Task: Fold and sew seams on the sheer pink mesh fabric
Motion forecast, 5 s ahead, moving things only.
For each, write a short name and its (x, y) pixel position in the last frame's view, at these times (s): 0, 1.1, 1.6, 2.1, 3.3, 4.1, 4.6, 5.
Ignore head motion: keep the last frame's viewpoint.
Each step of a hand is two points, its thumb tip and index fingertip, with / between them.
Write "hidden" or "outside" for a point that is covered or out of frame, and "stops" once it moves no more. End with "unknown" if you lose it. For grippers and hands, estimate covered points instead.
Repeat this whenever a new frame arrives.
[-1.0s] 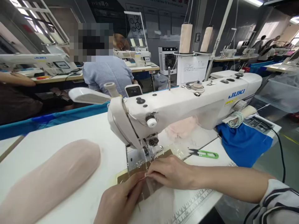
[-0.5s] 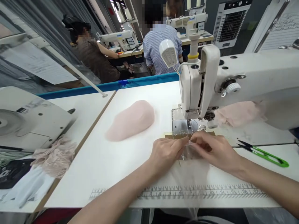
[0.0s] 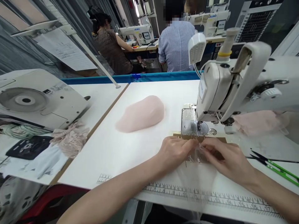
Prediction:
sheer pink mesh fabric piece: (199, 169) (204, 171) (199, 172) (207, 165) (207, 151) (206, 149) (207, 146) (203, 144)
left hand: (195, 145)/(197, 144) (202, 152)/(206, 148) (196, 151)/(195, 146) (196, 154)/(203, 150) (201, 143)/(204, 133) (201, 144)/(204, 133) (200, 149)/(200, 140) (193, 155)/(197, 159)
right hand: (207, 150)/(202, 147) (213, 160)/(209, 159) (205, 147)/(204, 151) (205, 139)/(204, 143) (213, 138)/(206, 129) (213, 137)/(206, 128) (219, 141)/(208, 132) unknown

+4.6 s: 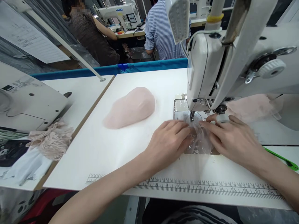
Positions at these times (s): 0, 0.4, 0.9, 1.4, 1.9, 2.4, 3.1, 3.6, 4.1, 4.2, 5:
sheer pink mesh fabric piece: (199, 138) (195, 136) (198, 126) (195, 139) (195, 138) (194, 134) (194, 125) (195, 134) (194, 129) (194, 127) (193, 125)
left hand: (192, 141)/(192, 132) (186, 147)/(189, 152) (191, 131)/(189, 132) (195, 144)/(183, 148) (191, 149)/(197, 142) (189, 137)/(195, 129) (191, 126)/(194, 128) (190, 145)/(196, 136) (190, 135)/(195, 128) (190, 133)/(195, 126) (188, 133)/(193, 128)

